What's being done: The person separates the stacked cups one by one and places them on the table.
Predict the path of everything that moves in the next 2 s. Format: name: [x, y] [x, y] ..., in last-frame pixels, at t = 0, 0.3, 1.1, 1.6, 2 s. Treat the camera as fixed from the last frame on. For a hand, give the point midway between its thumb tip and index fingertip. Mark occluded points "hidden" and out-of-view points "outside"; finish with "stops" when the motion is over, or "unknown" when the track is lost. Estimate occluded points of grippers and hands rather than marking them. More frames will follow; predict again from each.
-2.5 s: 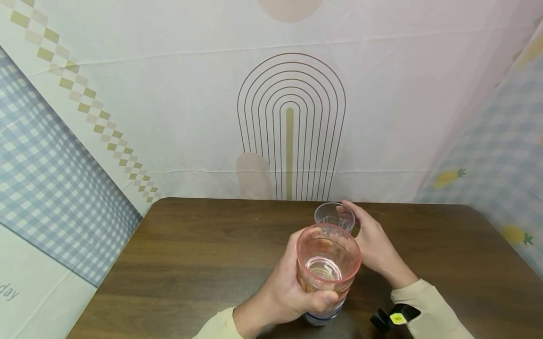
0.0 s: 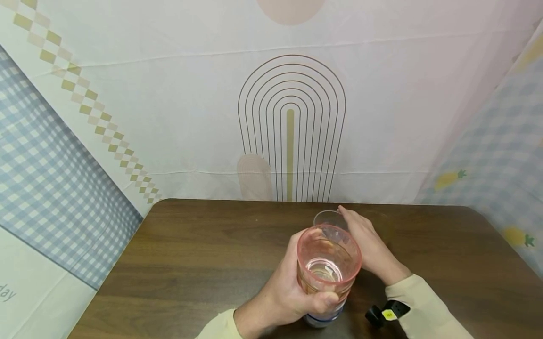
right hand: [337, 223] [337, 222] [340, 217] [347, 216] [349, 220]

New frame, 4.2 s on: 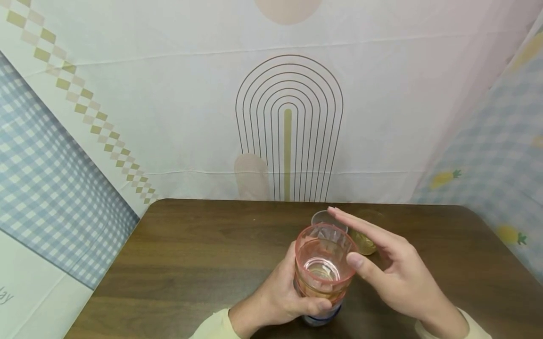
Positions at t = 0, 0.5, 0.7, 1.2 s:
right hand: [344, 235] [330, 246] [330, 251] [328, 254]

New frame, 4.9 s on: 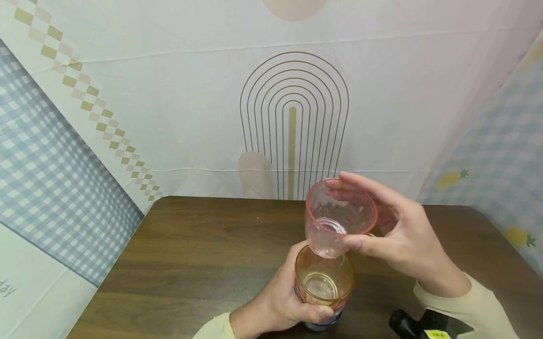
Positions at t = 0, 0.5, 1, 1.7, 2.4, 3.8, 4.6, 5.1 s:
pink plastic cup: [338, 217] [334, 210] [329, 203] [315, 202] [304, 210] [298, 219] [295, 222] [293, 225]
right hand: [343, 210] [338, 200] [333, 190] [318, 191] [306, 199] [298, 209] [294, 212] [292, 214]

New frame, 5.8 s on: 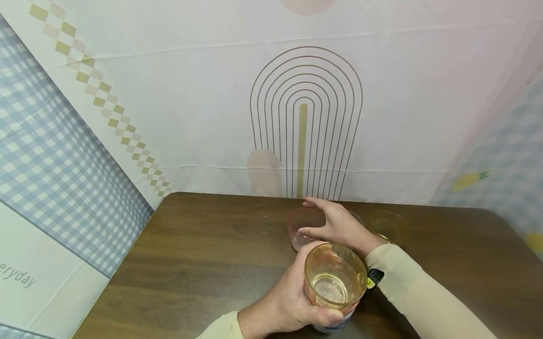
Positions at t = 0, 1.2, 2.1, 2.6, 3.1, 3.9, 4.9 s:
yellow plastic cup: [335, 277] [335, 276] [335, 276] [333, 276] [328, 279] [324, 281] [318, 285]
stack of pink and blue cups: [333, 315] [332, 312] [331, 312] [331, 312] [325, 314] [321, 317] [316, 321]
left hand: [338, 278] [335, 281] [335, 285] [334, 285] [329, 289] [324, 292] [320, 297]
right hand: [304, 214] [318, 205] [332, 209] [343, 218] [346, 226] [349, 239] [342, 262]

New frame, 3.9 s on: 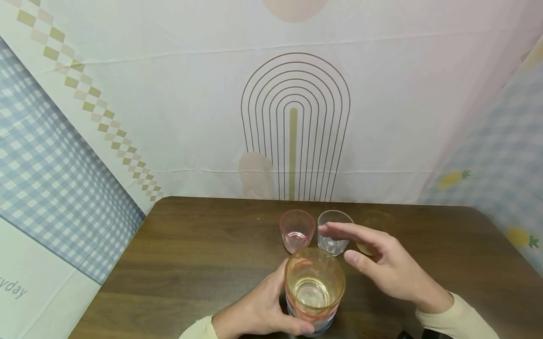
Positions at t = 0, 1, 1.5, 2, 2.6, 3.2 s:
stack of pink and blue cups: [312, 316] [307, 320] [306, 322] stops
right hand: [338, 240] [331, 262] [328, 271] [323, 279] [316, 283] [313, 284]

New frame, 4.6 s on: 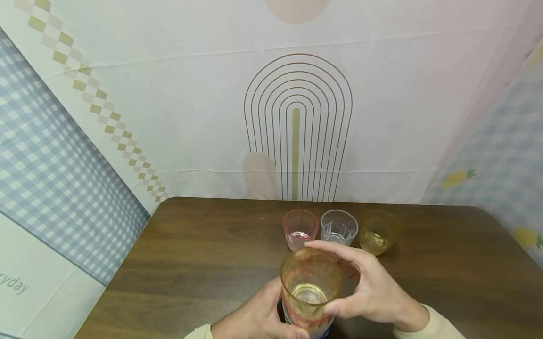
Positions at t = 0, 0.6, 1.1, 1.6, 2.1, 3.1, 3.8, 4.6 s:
yellow plastic cup: [311, 282] [316, 279] [318, 277] [320, 268] [316, 251] [308, 225] [294, 219] [279, 216]
stack of pink and blue cups: [308, 320] [309, 319] [309, 317] [308, 313] [309, 306] [314, 295] stops
right hand: [316, 272] [322, 272] [324, 270] [326, 260] [323, 244] [314, 216] [297, 211] [281, 208]

